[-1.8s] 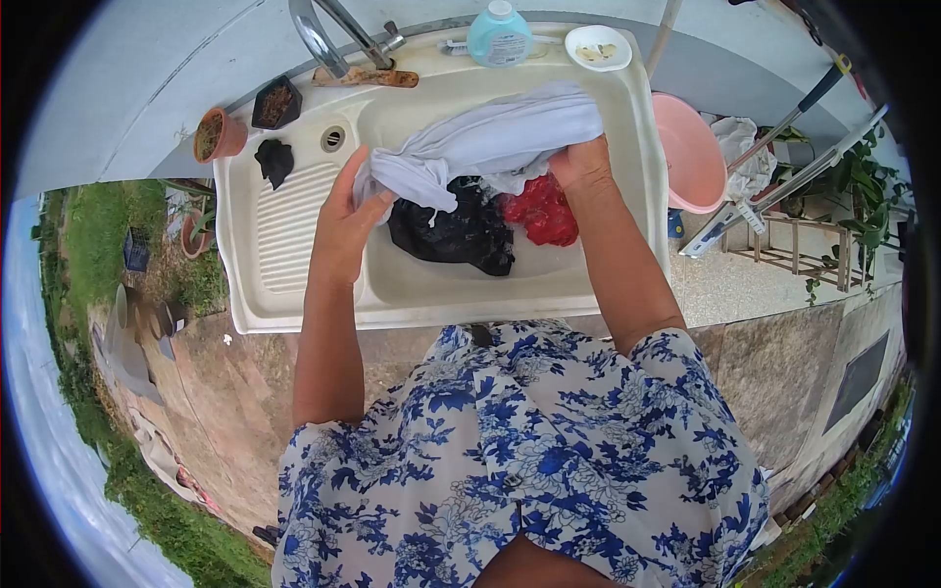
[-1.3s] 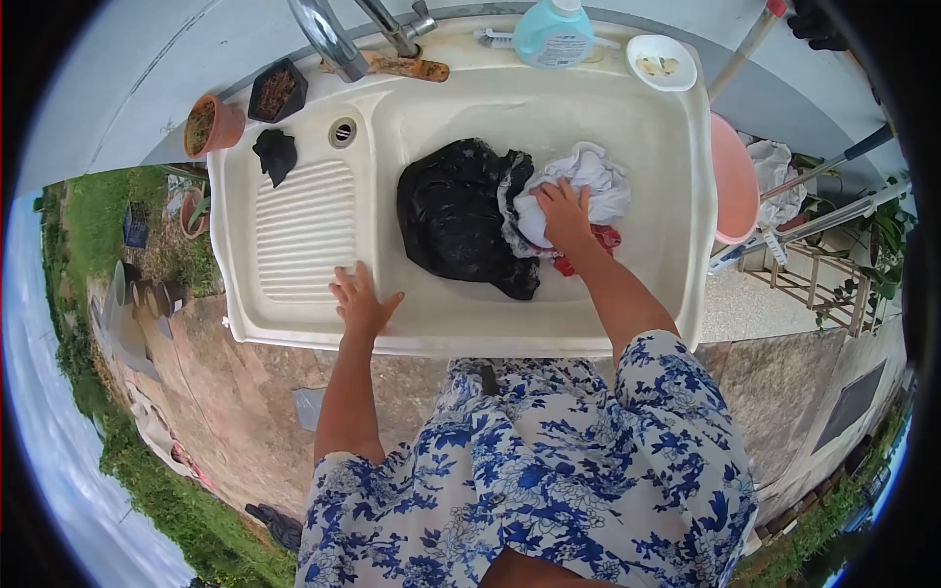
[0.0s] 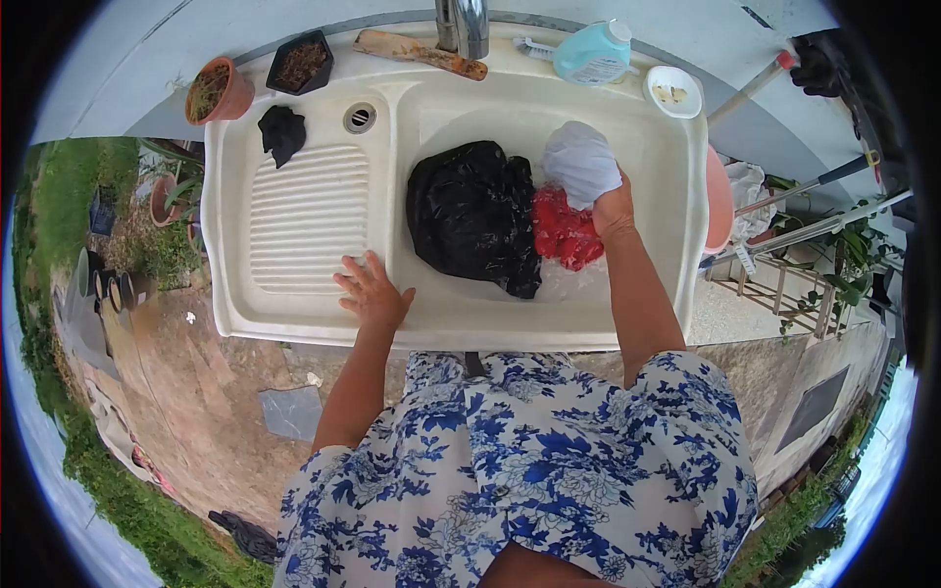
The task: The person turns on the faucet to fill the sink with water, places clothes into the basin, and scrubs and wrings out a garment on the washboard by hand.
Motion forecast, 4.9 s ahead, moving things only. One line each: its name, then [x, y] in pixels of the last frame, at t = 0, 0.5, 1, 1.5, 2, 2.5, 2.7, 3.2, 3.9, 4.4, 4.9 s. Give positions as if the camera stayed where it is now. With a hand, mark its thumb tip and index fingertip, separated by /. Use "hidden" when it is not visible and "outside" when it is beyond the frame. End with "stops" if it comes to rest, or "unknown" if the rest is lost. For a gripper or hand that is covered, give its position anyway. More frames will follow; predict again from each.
white garment: [581, 163] [446, 143] [385, 217] [394, 233] [385, 226] [383, 222] [386, 229] [388, 224] [383, 262] [382, 258] [380, 250]
left hand: [408, 294]/[368, 254] [428, 159]/[399, 126] [362, 182]/[337, 162] [377, 191]/[363, 172] [363, 195]/[356, 181] [363, 194]/[359, 184] [371, 227]/[361, 209] [372, 225]/[364, 211] [396, 280]/[391, 263] [378, 266]/[371, 247] [372, 260]/[368, 248]
right hand: [597, 155]/[585, 146] [471, 136]/[445, 112] [378, 167]/[386, 146] [392, 198]/[393, 178] [372, 203]/[375, 180] [371, 201]/[375, 180] [386, 236]/[392, 215] [385, 231]/[393, 214] [403, 289]/[401, 267] [387, 272]/[387, 252] [390, 287]/[393, 270]

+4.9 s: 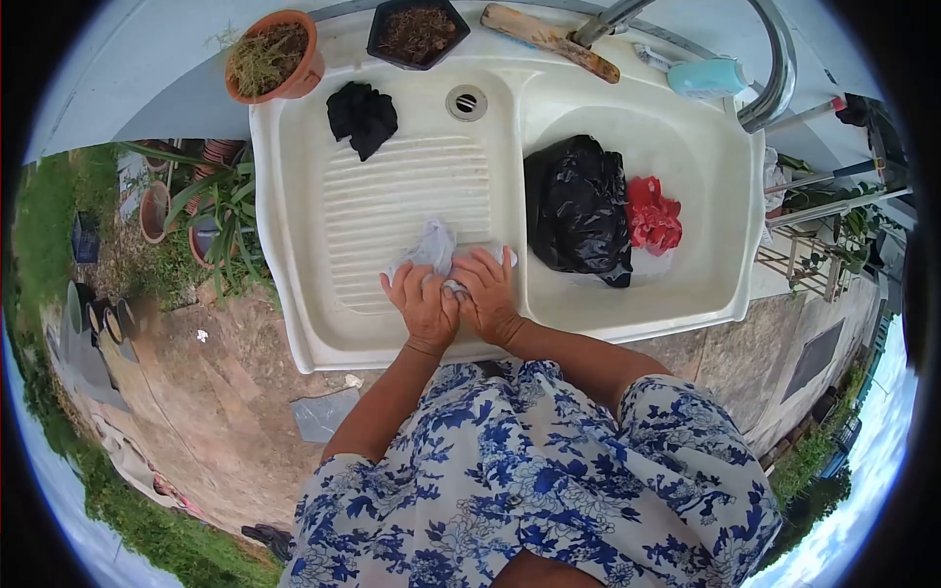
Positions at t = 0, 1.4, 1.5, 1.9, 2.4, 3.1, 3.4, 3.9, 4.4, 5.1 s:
white garment: [441, 257] [423, 198] [423, 218] [423, 194] [424, 201] [426, 207] [434, 207] [447, 221] [442, 220] [429, 270]
left hand: [437, 271]/[429, 257] [388, 172]/[370, 157] [418, 220]/[405, 202] [393, 169]/[373, 155] [394, 159]/[378, 142] [411, 205]/[393, 191] [386, 181]/[381, 182] [427, 244]/[414, 230] [416, 209]/[404, 215] [405, 262]/[378, 254]
right hand: [455, 296]/[455, 277] [427, 169]/[433, 152] [435, 225]/[439, 206] [424, 161]/[431, 142] [423, 159]/[427, 137] [430, 213]/[438, 193] [413, 188]/[418, 172] [431, 235]/[440, 233] [424, 219]/[431, 217] [475, 286]/[471, 254]

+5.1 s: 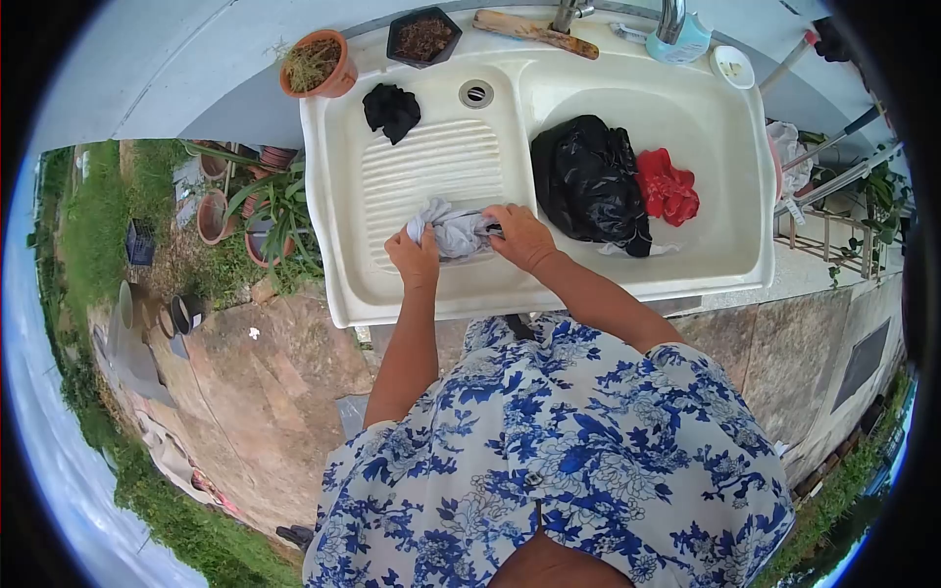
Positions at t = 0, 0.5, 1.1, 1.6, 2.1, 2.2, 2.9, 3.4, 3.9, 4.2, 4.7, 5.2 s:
white garment: [453, 231] [468, 240] [638, 126] [633, 103] [628, 151] [655, 149] [685, 164] [644, 173] [693, 158] [704, 146] [645, 151] [641, 156]
left hand: [433, 226]/[411, 222] [422, 244]/[430, 246] [548, 95]/[549, 88] [524, 227]/[472, 200] stops
right hand: [493, 241]/[487, 212] [524, 227]/[517, 213] [692, 175]/[693, 178] [664, 138]/[678, 116] [654, 200]/[650, 200] [671, 169]/[663, 175] [712, 163]/[699, 166] [638, 188]/[645, 181] [718, 132]/[701, 136] [741, 143]/[719, 138] [631, 186]/[637, 166] [653, 187]/[654, 168]

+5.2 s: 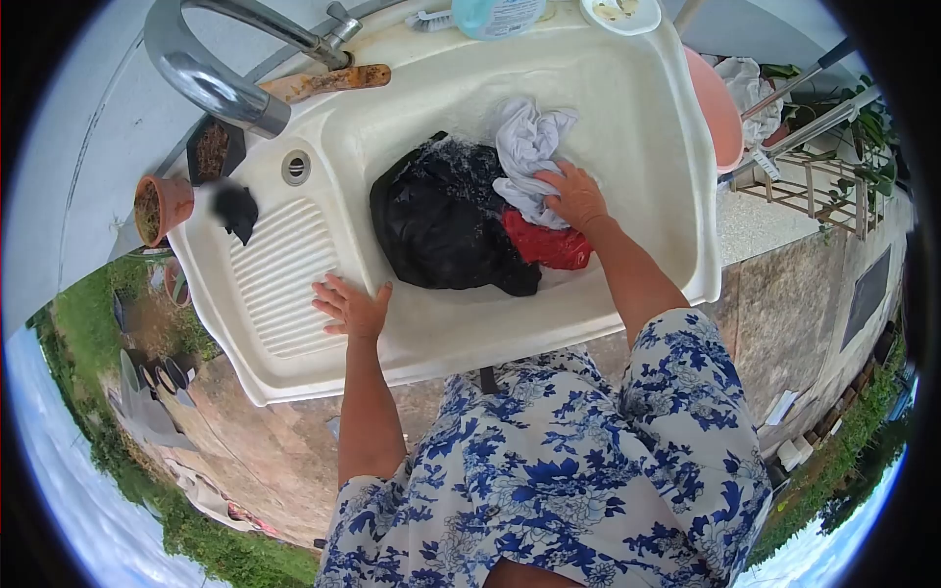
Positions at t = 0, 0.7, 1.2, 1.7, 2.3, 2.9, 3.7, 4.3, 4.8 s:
white garment: [529, 156] [506, 217] [542, 162] [515, 171] [591, 177] [560, 251] [589, 221] [518, 222] [503, 233]
left hand: [383, 289]/[323, 276] [498, 163]/[534, 156] [506, 156]/[510, 147] [470, 239]/[471, 232] [485, 206]/[504, 234] [507, 193]/[542, 172] [528, 217]/[579, 189] [550, 249]/[521, 210] [457, 226]/[467, 202]
right hand: [551, 192]/[549, 167] [451, 309]/[461, 287] [569, 131]/[579, 131] [559, 187]/[555, 167] [584, 209]/[578, 184] [599, 336]/[581, 339] [627, 147]/[590, 145] [503, 194]/[506, 167] [513, 208]/[534, 185]

